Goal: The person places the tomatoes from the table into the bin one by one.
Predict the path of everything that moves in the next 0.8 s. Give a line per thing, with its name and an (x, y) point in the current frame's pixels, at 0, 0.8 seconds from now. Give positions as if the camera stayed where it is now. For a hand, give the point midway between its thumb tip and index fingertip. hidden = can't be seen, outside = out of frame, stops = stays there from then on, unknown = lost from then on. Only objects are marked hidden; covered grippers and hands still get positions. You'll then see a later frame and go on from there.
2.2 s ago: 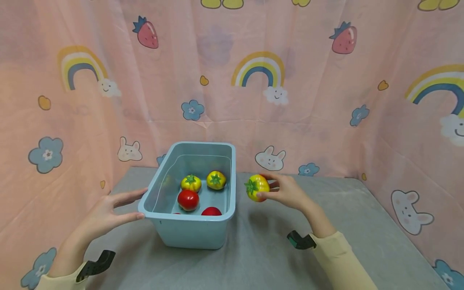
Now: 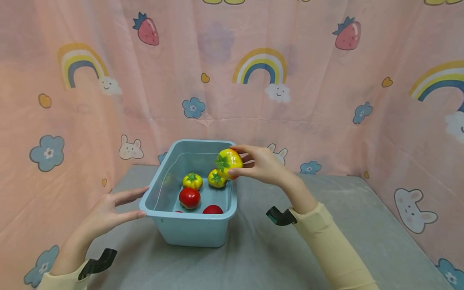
yellow tomato: (229, 164) (194, 206)

